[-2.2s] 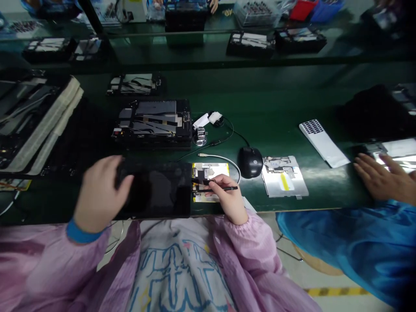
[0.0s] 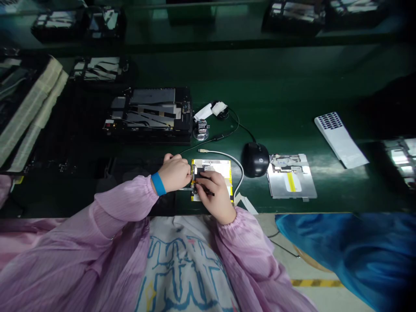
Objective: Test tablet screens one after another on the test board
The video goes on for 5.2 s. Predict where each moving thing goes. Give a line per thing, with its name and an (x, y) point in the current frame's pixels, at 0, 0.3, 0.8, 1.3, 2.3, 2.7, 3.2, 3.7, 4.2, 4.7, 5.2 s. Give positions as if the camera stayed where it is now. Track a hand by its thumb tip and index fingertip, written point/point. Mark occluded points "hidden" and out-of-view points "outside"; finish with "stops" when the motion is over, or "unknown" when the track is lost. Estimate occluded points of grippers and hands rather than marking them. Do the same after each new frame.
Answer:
thin black pry stick: (205, 189) (204, 189) (208, 192) (200, 190) (190, 180) stops
left hand: (189, 174)/(185, 180) (189, 173)/(187, 179) (191, 174)/(188, 178) (196, 191)/(202, 190) (186, 183)/(183, 188) stops
right hand: (199, 185)/(194, 181) (197, 186)/(192, 180) (195, 189)/(191, 180) (207, 189)/(205, 189) (202, 191)/(198, 183) (200, 192)/(196, 183) (199, 192)/(195, 182) (199, 193)/(196, 185) (199, 193)/(196, 183) (198, 193)/(195, 182) (196, 194)/(194, 182)

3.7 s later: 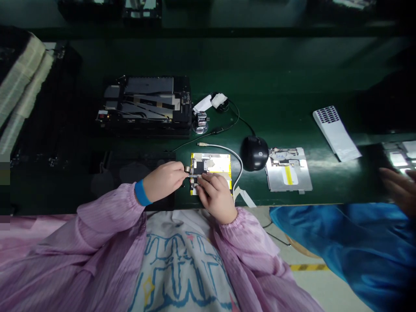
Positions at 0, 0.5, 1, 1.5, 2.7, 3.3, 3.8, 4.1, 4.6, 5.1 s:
black tablet screen: (143, 180) (143, 180) (143, 180) (143, 180) (138, 184) (136, 187) stops
thin black pry stick: (188, 175) (187, 173) (188, 173) (188, 173) (99, 159) hidden hidden hidden hidden hidden
left hand: (184, 176)/(186, 181) (184, 176)/(183, 182) (185, 176)/(183, 182) (184, 177)/(184, 181) (102, 163)/(99, 156) (76, 176)/(89, 159) (85, 178)/(94, 160) stops
right hand: (199, 187)/(195, 179) (198, 187)/(195, 177) (198, 188)/(194, 177) (195, 188)/(193, 176) (200, 174)/(202, 165) (156, 214)/(149, 200) (136, 194)/(134, 165) (121, 220)/(107, 195) (130, 220)/(114, 210) (128, 221)/(113, 211)

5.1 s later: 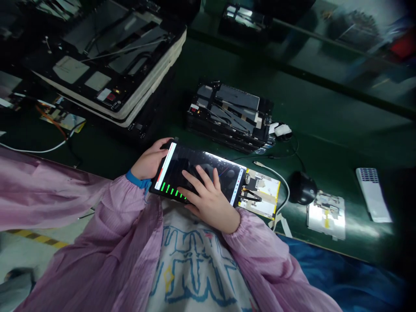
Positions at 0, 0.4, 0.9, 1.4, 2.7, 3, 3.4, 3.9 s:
clear protective film: hidden hidden (198, 180) (246, 211) (230, 184) (216, 180) (219, 179) (266, 190)
left hand: (171, 150)/(174, 140) (170, 152)/(175, 140) (169, 150)/(176, 144) (174, 151)/(177, 141) (175, 149)/(178, 141) (179, 161)/(179, 139) (178, 163)/(181, 139) (177, 160)/(180, 138)
right hand: (186, 206)/(178, 191) (195, 167)/(195, 146) (178, 141)/(176, 145) (267, 201)/(268, 201) (254, 215)/(254, 203) (208, 190)/(199, 176) (215, 180)/(205, 181) (304, 156)/(310, 157)

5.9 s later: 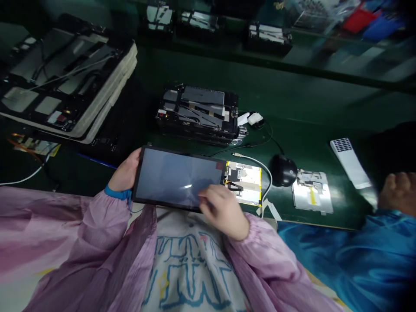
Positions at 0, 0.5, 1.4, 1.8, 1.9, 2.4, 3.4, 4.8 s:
white USB cable: (266, 168) (266, 168) (266, 168) (266, 168) (266, 168) (269, 162) (271, 173) (262, 179)
left hand: (132, 156)/(151, 147) (134, 155)/(151, 147) (143, 158)/(153, 150) (142, 158)/(151, 149) (142, 156)/(150, 148) (143, 149)/(146, 145) (154, 149)/(149, 141) (142, 154)/(145, 148)
right hand: (203, 196)/(198, 196) (218, 195)/(227, 170) (189, 209)/(179, 198) (186, 210)/(179, 202) (195, 204)/(189, 193) (244, 156)/(243, 157) (238, 186)/(234, 186) (226, 188)/(223, 188)

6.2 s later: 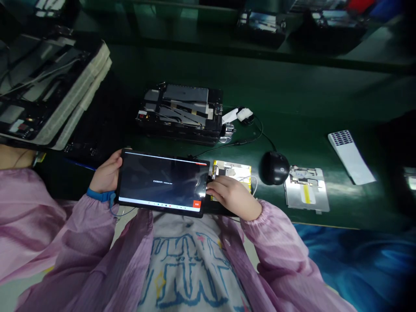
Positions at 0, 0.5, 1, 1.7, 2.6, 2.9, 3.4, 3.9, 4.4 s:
black plug cable: (237, 143) (237, 143) (237, 143) (239, 142) (239, 146) (241, 144) (244, 144) stops
right hand: (207, 190)/(207, 190) (208, 190)/(209, 193) (209, 189)/(209, 191) (212, 157)/(203, 152) (214, 181)/(208, 176) (216, 183)/(213, 181) (216, 182)/(216, 184) (217, 182)/(216, 186) (215, 181)/(219, 191)

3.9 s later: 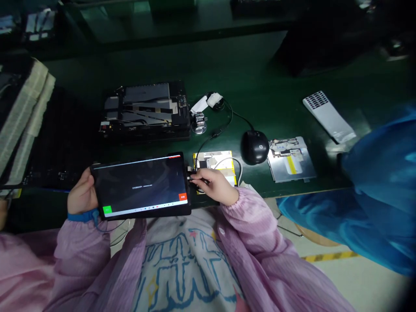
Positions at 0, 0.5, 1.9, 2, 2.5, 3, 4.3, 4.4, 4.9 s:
black tablet screen: (141, 186) (141, 188) (143, 193) (144, 193) (144, 195) (141, 198) (142, 197) (140, 196) (137, 195)
black plug cable: (215, 134) (214, 135) (207, 140) stops
clear protective film: (141, 186) (141, 188) (143, 193) (144, 193) (144, 195) (141, 198) (142, 197) (140, 196) (137, 195)
left hand: (98, 174)/(98, 165) (98, 174)/(97, 165) (100, 184)/(102, 169) (101, 183)/(102, 169) (94, 182)/(100, 173) (90, 184)/(100, 174) (92, 182)/(101, 171) (90, 183)/(100, 172) (74, 193)/(89, 170)
right hand: (193, 180)/(194, 184) (191, 180)/(197, 188) (189, 187)/(184, 187) (192, 182)/(189, 182) (171, 156)/(176, 131) (107, 257)/(93, 232) (160, 227)/(160, 204) (164, 221)/(167, 197) (205, 173)/(206, 164)

